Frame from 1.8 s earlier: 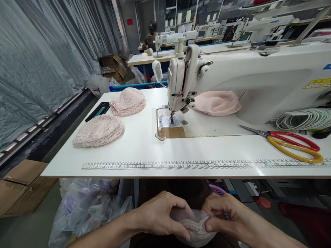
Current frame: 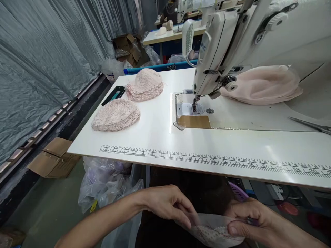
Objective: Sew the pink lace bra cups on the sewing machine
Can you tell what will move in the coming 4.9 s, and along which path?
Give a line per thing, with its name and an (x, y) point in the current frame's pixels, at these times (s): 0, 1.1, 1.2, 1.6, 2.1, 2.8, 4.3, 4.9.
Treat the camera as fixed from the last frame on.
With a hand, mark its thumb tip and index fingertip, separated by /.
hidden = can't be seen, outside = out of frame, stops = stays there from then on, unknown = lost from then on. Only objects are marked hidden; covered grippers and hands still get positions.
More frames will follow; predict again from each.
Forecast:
pink lace bra cup with mesh lining: (213, 231) (210, 229) (209, 229) (208, 225) (206, 225) (205, 225) (204, 235) (206, 237)
left hand: (204, 237)/(205, 229) (213, 239)/(209, 229) (210, 241)/(207, 228) (206, 233)/(203, 227) (203, 231)/(199, 225) (204, 230)/(199, 225) (195, 242)/(194, 233) outside/(201, 236)
right hand: (219, 224)/(233, 240) (219, 237)/(219, 232) (219, 236)/(219, 232) (222, 232)/(220, 229) (218, 228)/(213, 223) (211, 221)/(211, 232) (213, 240)/(215, 243) (216, 238)/(211, 238)

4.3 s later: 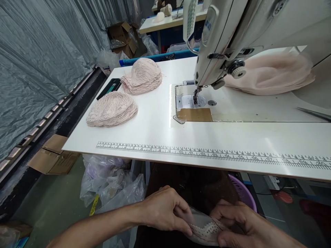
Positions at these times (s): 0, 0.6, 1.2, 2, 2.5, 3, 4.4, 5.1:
pink lace bra cup with mesh lining: (205, 229) (207, 232) (207, 231) (205, 231) (204, 228) (208, 228) (209, 230) (206, 222)
left hand: (195, 238)/(194, 228) outside/(201, 231) (206, 244)/(203, 235) (217, 246)/(204, 234) (208, 237)/(200, 233) (214, 237)/(203, 233) (208, 238)/(203, 231) (201, 247)/(202, 229)
right hand: (213, 235)/(215, 237) (216, 232)/(212, 232) (214, 238)/(210, 235) (213, 235)/(218, 244) (219, 241)/(216, 239) (216, 232)/(221, 242) (217, 228)/(224, 236) (216, 219)/(223, 232)

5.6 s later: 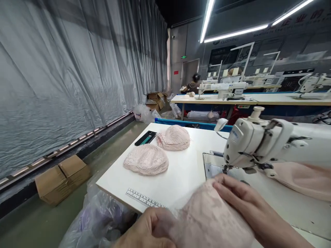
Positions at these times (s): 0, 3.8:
right hand: (210, 179)/(212, 195) (163, 162)/(160, 160)

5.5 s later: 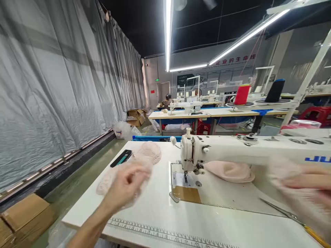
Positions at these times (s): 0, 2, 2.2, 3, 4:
pink lace cup piece: (136, 178) (158, 194) stops
pink lace cup piece: (303, 193) (214, 207) stops
sheer pink mesh lining piece: hidden (220, 173) (222, 172) (294, 199) outside
right hand: (290, 189)/(272, 184) (220, 171)/(223, 168) (225, 172)/(227, 172) (296, 167)/(311, 190) outside

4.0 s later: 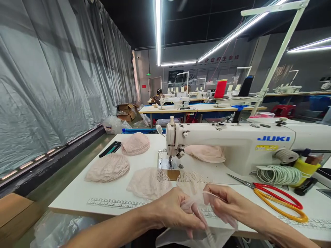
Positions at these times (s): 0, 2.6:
sheer pink mesh lining piece: (199, 224) (215, 238)
left hand: (209, 230)/(203, 231) outside/(194, 245)

